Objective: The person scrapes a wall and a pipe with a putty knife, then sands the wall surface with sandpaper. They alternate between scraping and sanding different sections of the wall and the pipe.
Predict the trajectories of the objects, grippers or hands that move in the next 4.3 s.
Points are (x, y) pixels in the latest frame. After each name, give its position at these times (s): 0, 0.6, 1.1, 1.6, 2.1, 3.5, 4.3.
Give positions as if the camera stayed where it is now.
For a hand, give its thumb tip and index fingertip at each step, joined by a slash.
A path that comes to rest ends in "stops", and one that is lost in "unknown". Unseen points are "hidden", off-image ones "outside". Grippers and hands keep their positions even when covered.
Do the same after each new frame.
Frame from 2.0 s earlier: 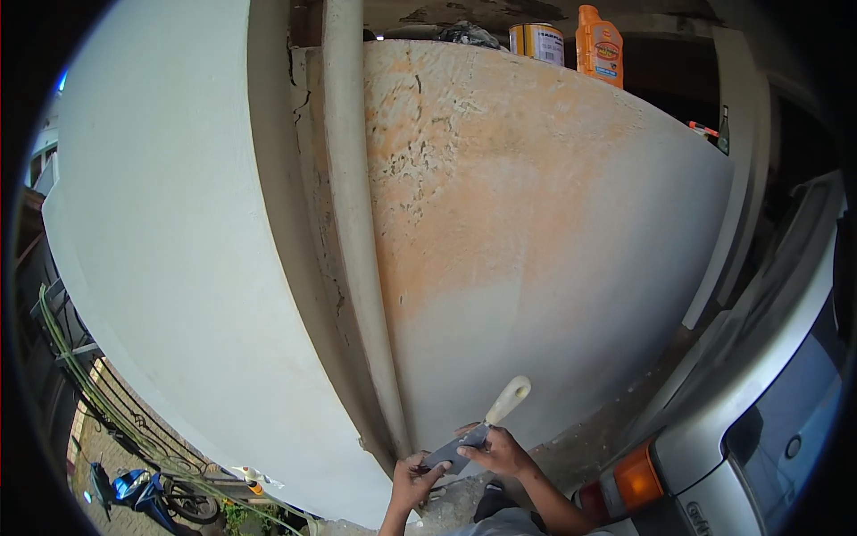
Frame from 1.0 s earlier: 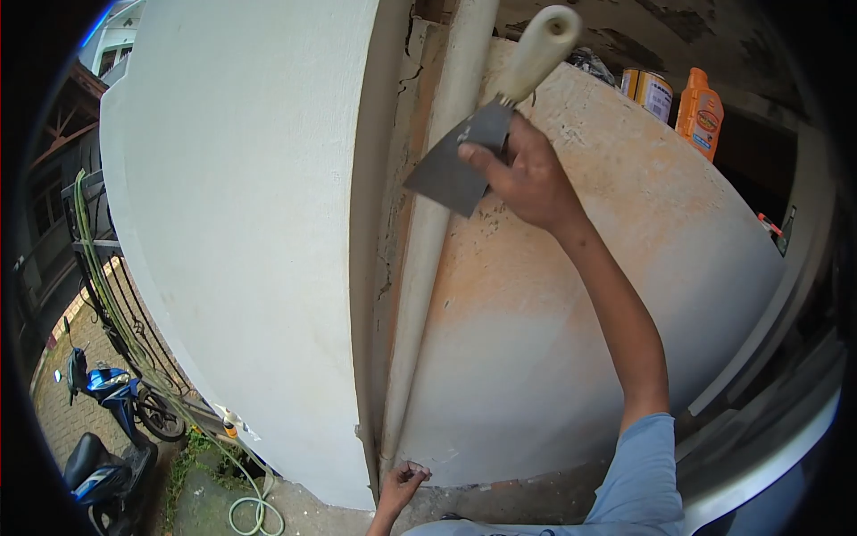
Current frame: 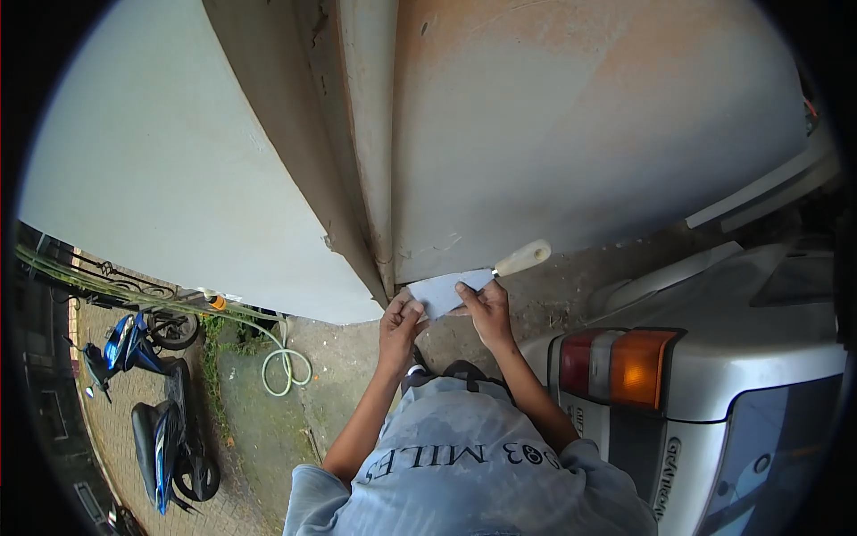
putty knife with cream handle: (479, 277) (512, 358) (444, 408) (439, 422) (474, 432) (403, 445) (323, 420)
left hand: (418, 306)/(418, 295) (454, 365)/(454, 364) (432, 451)/(429, 445) (424, 456)/(422, 456) (430, 441)/(433, 440) (377, 429)/(390, 426) (308, 406)/(322, 400)
right hand: (461, 285)/(459, 278) (492, 362)/(489, 353) (441, 431)/(436, 423) (434, 443)/(430, 435) (460, 441)/(457, 434) (395, 458)/(408, 456) (533, 425)/(543, 417)

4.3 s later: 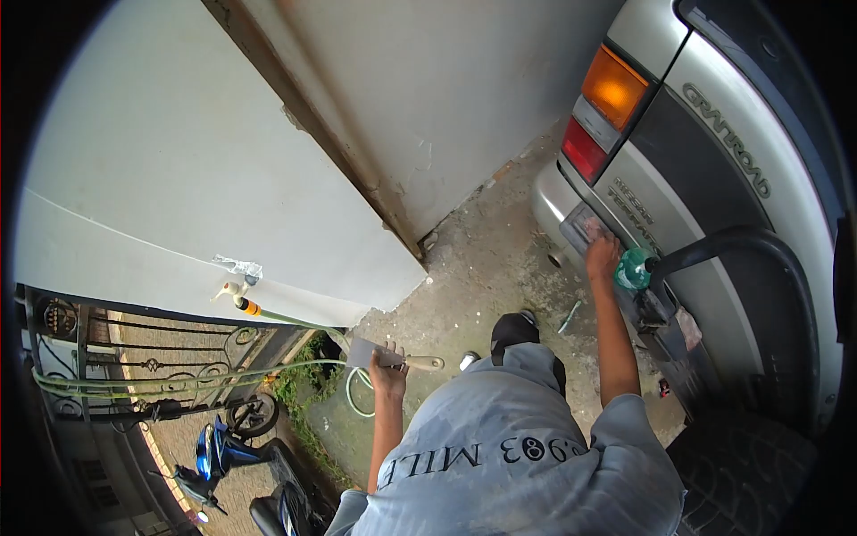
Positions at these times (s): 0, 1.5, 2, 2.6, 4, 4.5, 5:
putty knife with cream handle: (395, 359) (414, 307) (342, 153) outside outside outside outside
small piece of sandpaper: (593, 230) (469, 306) (425, 158) (378, 73) (268, 21) outside outside
left hand: (372, 350)/(385, 340) (433, 296)/(431, 297) (350, 145)/(360, 143) outside outside outside outside
right hand: (596, 242)/(600, 228) (473, 303)/(466, 290) (427, 147)/(421, 142) (381, 62)/(372, 62) (300, 24)/(280, 22) outside (275, 5)/(254, 5)

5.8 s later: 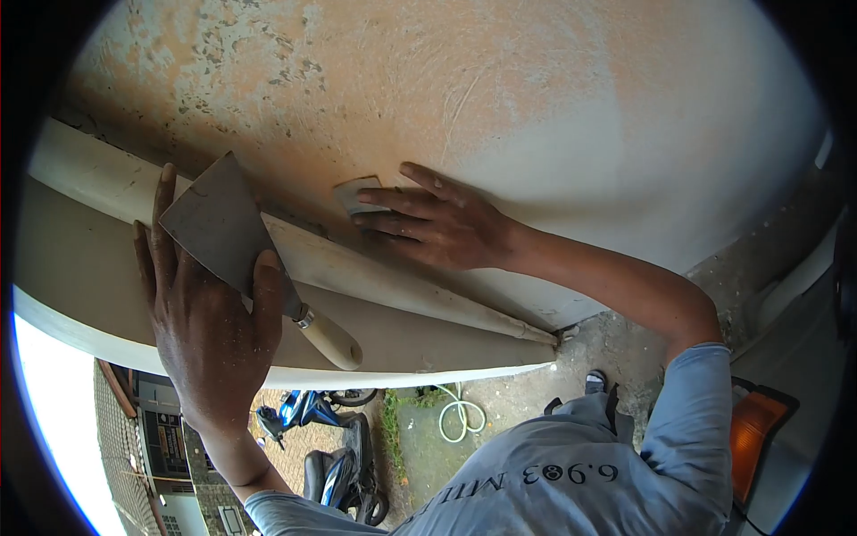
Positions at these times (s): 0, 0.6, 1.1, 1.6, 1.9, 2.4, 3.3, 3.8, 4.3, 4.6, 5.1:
putty knife with cream handle: (281, 292) (275, 280) (219, 270) (224, 273) (233, 283) (234, 278) (239, 279) (243, 280) (242, 281) (241, 278) (240, 271)
small piece of sandpaper: (360, 200) (415, 281) (296, 238) (261, 239) (256, 218) (363, 269) (397, 268) (347, 233) (395, 260) (409, 261) (464, 297)
left hand: (249, 251)/(237, 204) (238, 237)/(224, 206) (181, 219)/(169, 184) (186, 221)/(173, 186) (196, 234)/(186, 186) (198, 230)/(185, 192) (195, 233)/(187, 192) (198, 234)/(183, 196) (197, 231)/(181, 191) (200, 230)/(178, 187) (195, 226)/(169, 187)
right hand: (405, 242)/(387, 232) (428, 295)/(412, 275) (332, 268)/(308, 236) (301, 256)/(268, 233) (304, 254)/(279, 225) (365, 275)/(345, 255) (398, 275)/(384, 255) (371, 262)/(360, 243) (405, 275)/(390, 260) (425, 278)/(411, 265) (462, 304)/(454, 290)

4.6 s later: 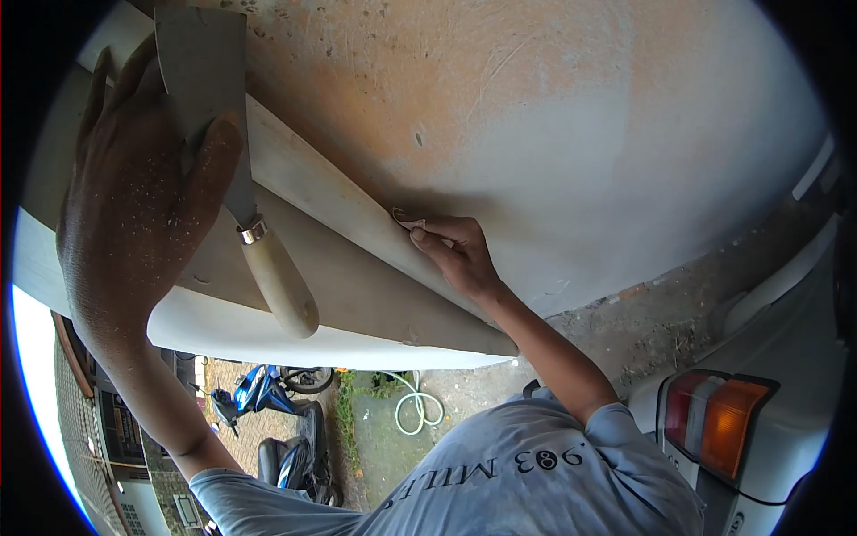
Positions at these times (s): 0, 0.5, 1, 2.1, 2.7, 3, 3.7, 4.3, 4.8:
putty knife with cream handle: (238, 194) (233, 192) hidden (236, 189) (258, 211) (257, 211) (261, 212) (172, 193) (186, 211)
small piece of sandpaper: (407, 221) (454, 270) (456, 271) (430, 236) (450, 267) (460, 282) (440, 277) (280, 125) (316, 193)
right hand: (424, 239)/(408, 226) (451, 276)/(443, 262) (455, 273)/(446, 267) (437, 251)/(425, 238) (447, 277)/(443, 258) (456, 293)/(455, 273) (433, 285)/(429, 264) (311, 188)/(300, 152) (324, 207)/(295, 178)

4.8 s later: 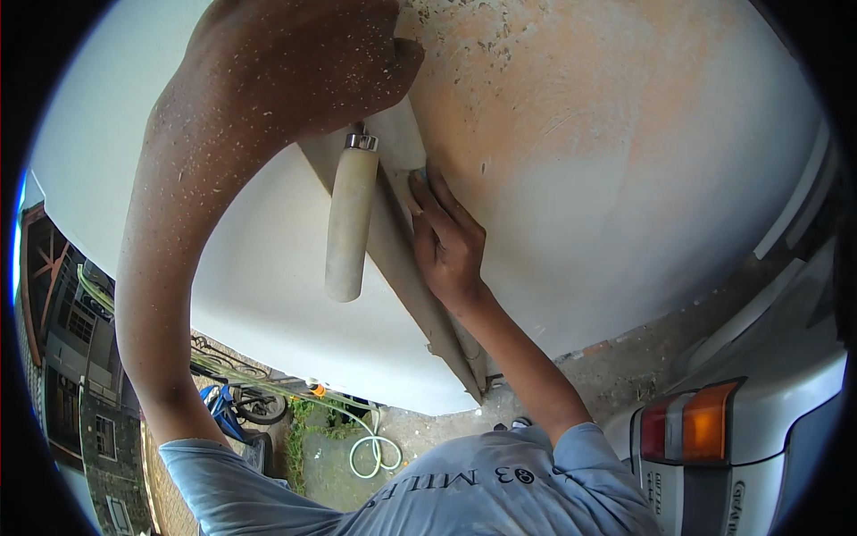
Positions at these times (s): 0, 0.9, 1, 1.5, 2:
putty knife with cream handle: (362, 134) (383, 126) (394, 118) (395, 123) (391, 125)
left hand: (380, 41)/(332, 56) (377, 79)/(339, 80) (381, 74)/(360, 63) (382, 82)/(366, 72) (389, 60)/(356, 67)
right hand: (416, 196)/(411, 162) (419, 160)/(409, 143) (416, 164)/(413, 147) (424, 183)/(425, 179) (420, 115)/(410, 116)

